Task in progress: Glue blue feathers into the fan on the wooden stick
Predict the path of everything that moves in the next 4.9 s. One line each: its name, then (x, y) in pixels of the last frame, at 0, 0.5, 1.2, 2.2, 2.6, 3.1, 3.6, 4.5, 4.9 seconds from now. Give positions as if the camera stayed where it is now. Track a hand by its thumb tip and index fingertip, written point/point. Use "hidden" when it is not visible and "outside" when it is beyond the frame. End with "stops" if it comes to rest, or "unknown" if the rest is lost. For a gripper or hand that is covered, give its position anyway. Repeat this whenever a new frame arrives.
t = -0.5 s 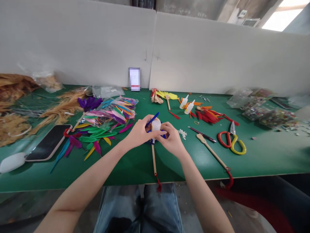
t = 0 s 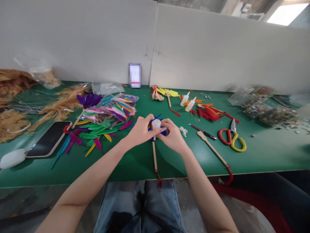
white glue bottle: (156, 126) (156, 126) (156, 128) (154, 126) (151, 122) (150, 122) (150, 123) (153, 126) (152, 126)
single blue feather: (155, 120) (156, 120) (155, 121) (151, 120) (146, 116) (144, 113) (146, 115) (150, 122) (150, 121)
left hand: (162, 129)/(151, 127) (163, 131)/(151, 128) (162, 131)/(152, 129) (163, 130)/(151, 127) (159, 125)/(148, 122) (157, 122)/(148, 121) (158, 125)/(149, 124) (161, 129)/(153, 127) (160, 129)/(153, 127)
right hand: (156, 133)/(156, 131) (157, 133)/(162, 134) (156, 133)/(161, 135) (156, 132)/(160, 133) (153, 131)/(154, 121) (158, 157)/(154, 156) (151, 161)/(150, 157) stops

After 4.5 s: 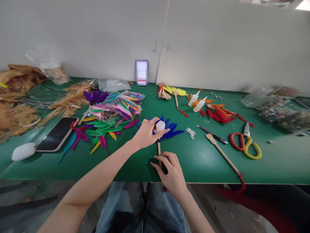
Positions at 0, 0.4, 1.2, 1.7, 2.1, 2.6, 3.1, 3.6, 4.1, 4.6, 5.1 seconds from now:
single blue feather: (157, 122) (157, 121) (155, 121) (156, 131) (157, 132) (155, 131) (156, 130) (155, 130) (152, 123) (153, 123) (156, 130)
left hand: (169, 131)/(160, 128) (168, 130)/(160, 128) (167, 129)/(159, 127) (171, 137)/(164, 129) (171, 137)/(164, 131) (169, 136)/(162, 130) (169, 134)/(162, 131) (170, 136)/(162, 131) (165, 131)/(158, 126) (167, 132)/(159, 127) (166, 137)/(162, 131)

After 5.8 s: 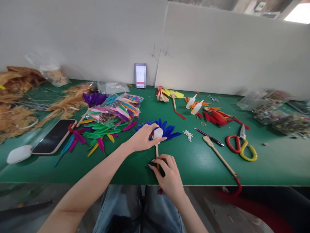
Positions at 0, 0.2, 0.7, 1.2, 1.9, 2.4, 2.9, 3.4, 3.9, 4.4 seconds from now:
white glue bottle: (158, 133) (158, 134) (158, 132) (148, 122) (153, 127) (119, 40) (145, 106) (159, 121) (174, 111) (174, 116)
single blue feather: (153, 132) (153, 133) (153, 130) (140, 119) (147, 125) (62, 3) (128, 98) (153, 133) (136, 138) (139, 136)
left hand: (164, 139)/(159, 132) (164, 139)/(160, 132) (164, 137)/(159, 128) (155, 124)/(148, 122) (160, 130)/(153, 126) (124, 31)/(121, 31) (141, 95)/(138, 105) (153, 117)/(158, 128) (142, 134)/(151, 138) (140, 129)/(153, 137)
right hand: (154, 165)/(152, 163) (154, 165)/(153, 163) (154, 165)/(153, 163) (154, 165)/(152, 162) (154, 165)/(152, 162) (184, 151)/(182, 147) (190, 134)/(190, 127) (153, 126)/(152, 115) (170, 110)/(172, 110) (168, 120)/(172, 113)

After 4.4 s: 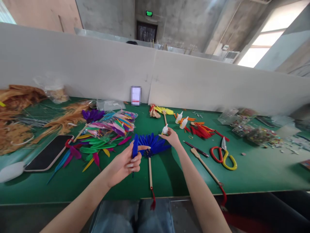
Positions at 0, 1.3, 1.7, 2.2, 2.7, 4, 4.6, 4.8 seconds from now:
single blue feather: (135, 148) (167, 160) (167, 150) (166, 150) stops
left hand: (136, 142)/(146, 148) (146, 163)/(146, 161) (138, 163)/(141, 150) (141, 164)/(143, 147) (143, 167)/(146, 149) (154, 177)/(154, 153) stops
right hand: (160, 134)/(164, 128) (161, 157)/(164, 170) (163, 148)/(165, 160) (161, 147)/(163, 159) (160, 147)/(162, 158) stops

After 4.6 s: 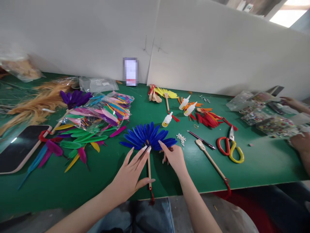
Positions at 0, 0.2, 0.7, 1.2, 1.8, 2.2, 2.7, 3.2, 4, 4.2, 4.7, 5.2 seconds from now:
right hand: (159, 141)/(162, 154) (159, 141)/(162, 154) (159, 141)/(161, 154) (162, 139)/(165, 149) (166, 141)/(168, 140) (189, 159)/(194, 151) (202, 170)/(185, 136) (201, 168)/(169, 133) (196, 175)/(160, 138) (199, 184)/(159, 143) (245, 224)/(183, 146) (234, 218)/(180, 147)

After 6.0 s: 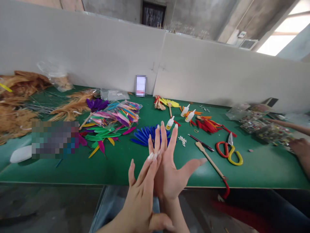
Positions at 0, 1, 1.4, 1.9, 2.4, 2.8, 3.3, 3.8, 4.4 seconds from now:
left hand: (174, 232)/(156, 158) (159, 161)/(160, 151) (160, 152)/(163, 154) (163, 151)/(148, 131) (164, 153)/(164, 142) (159, 143)/(163, 138) (162, 146)/(163, 134) (158, 142)/(160, 135) (161, 142)/(158, 129)
right hand: (200, 156)/(175, 127) (199, 153)/(175, 125) (203, 155)/(181, 124) (200, 152)/(177, 123) (198, 150)/(177, 121) (195, 151)/(172, 120) (199, 148)/(178, 119) (199, 151)/(175, 120) (194, 146)/(171, 119)

